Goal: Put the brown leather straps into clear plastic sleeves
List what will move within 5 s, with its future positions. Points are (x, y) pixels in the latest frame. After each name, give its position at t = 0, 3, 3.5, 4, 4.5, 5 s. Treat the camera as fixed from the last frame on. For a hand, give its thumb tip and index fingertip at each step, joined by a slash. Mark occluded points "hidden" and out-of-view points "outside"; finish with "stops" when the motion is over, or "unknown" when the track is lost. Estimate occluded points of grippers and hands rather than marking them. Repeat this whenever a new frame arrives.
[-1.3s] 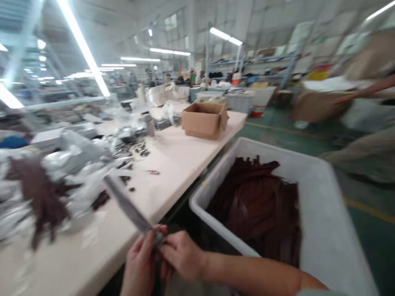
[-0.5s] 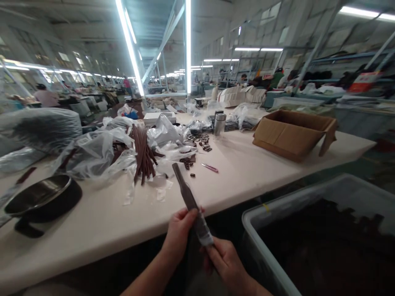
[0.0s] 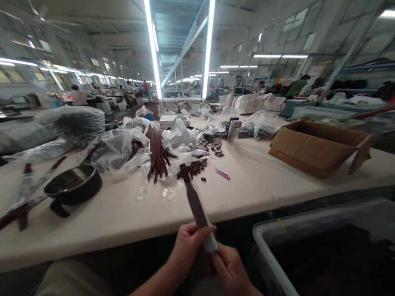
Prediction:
brown leather strap: (204, 226) (194, 262) (196, 268) (199, 274) (199, 261) (206, 258)
left hand: (207, 223)/(210, 224) (186, 250)/(184, 268) unknown
right hand: (211, 253)/(208, 266) (201, 273)/(201, 279) unknown

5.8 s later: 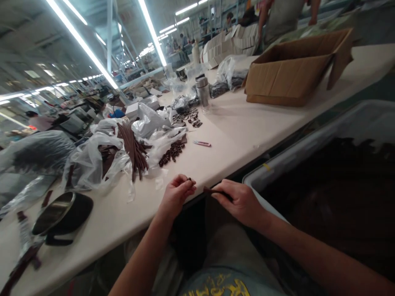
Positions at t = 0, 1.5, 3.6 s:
brown leather strap: (216, 192) (202, 203) hidden
small brown leather loop: (190, 180) (196, 204) hidden
left hand: (192, 181)/(187, 182) (193, 203)/(191, 202) unknown
right hand: (214, 194)/(213, 197) (205, 208)/(206, 207) unknown

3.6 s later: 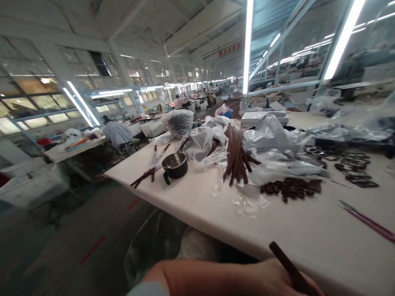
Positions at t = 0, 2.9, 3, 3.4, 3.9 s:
clear plastic sleeve: hidden (221, 184) (223, 194) (223, 225) (223, 232)

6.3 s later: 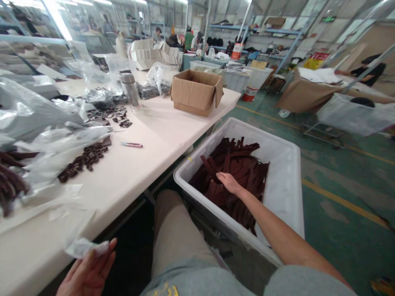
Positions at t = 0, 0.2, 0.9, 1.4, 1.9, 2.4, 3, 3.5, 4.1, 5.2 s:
brown leather strap: (216, 174) (213, 178) (162, 248) (131, 266) (130, 269) (130, 265) (116, 276) (147, 278) (144, 260) (134, 261)
clear plastic sleeve: (85, 245) (82, 245) (79, 246) (34, 283) (92, 265) (102, 265) (94, 275) (141, 278) (136, 262) (124, 262)
left hand: (94, 245)/(97, 249) (93, 243)/(92, 247) (81, 250)/(87, 253) (55, 280)/(66, 275) (99, 272)/(110, 261) (97, 277)/(110, 260) (108, 290)/(124, 274) (143, 257)/(148, 258) (114, 259)/(117, 264) (124, 261)/(129, 253)
right hand: (215, 172)/(212, 181) (211, 174)/(208, 184) (133, 259)/(152, 263) (156, 262)/(169, 269) (143, 275)/(153, 279) (145, 272)/(153, 276) (145, 276)/(152, 281) (159, 285)/(161, 288) (148, 261)/(164, 258) (141, 260)/(154, 259)

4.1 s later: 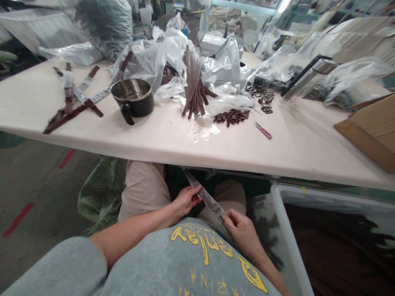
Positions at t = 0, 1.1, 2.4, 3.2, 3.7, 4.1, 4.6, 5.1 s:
brown leather strap: (216, 209) (213, 202) (222, 197) (228, 203) (222, 197) (220, 196) (245, 196) (248, 196)
clear plastic sleeve: (211, 203) (208, 196) (231, 203) (252, 219) (252, 218) (257, 223) hidden hidden
left hand: (202, 186)/(200, 190) (212, 196)/(210, 194) (216, 178)/(210, 175) (215, 186)/(205, 196) (214, 186)/(206, 195) (213, 195)/(218, 192) (235, 141)/(233, 144) (242, 132)/(240, 133)
right hand: (221, 214)/(227, 225) (219, 207)/(221, 216) (226, 203)/(223, 209) (212, 194)/(210, 189) (215, 192)/(210, 190) (221, 195)/(216, 196) (243, 192)/(236, 194) (249, 198)/(243, 195)

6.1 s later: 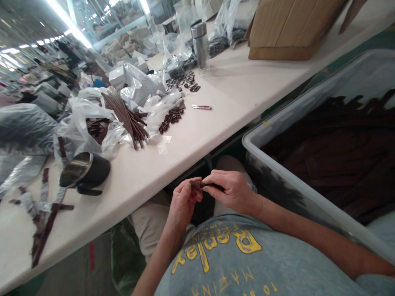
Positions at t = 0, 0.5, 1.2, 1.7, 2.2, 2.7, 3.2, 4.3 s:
brown leather strap: (209, 185) (205, 183) (198, 187) (197, 187) (199, 185) (200, 192) (196, 175) (212, 130)
small brown leather loop: (197, 184) (194, 181) (184, 182) (189, 184) (195, 185) (199, 191) (180, 179) (160, 110)
left hand: (188, 182)/(196, 179) (190, 181)/(193, 177) (180, 181)/(183, 177) (187, 184)/(190, 179) (194, 186)/(196, 181) (197, 191)/(201, 185) (183, 178)/(184, 172) (183, 196)/(187, 178)
right hand: (205, 187)/(202, 189) (198, 187)/(195, 185) (201, 191)/(205, 195) (199, 195)/(199, 190) (208, 185)/(209, 189) (205, 197)/(209, 201) (226, 181)/(221, 181) (239, 143)/(237, 155)

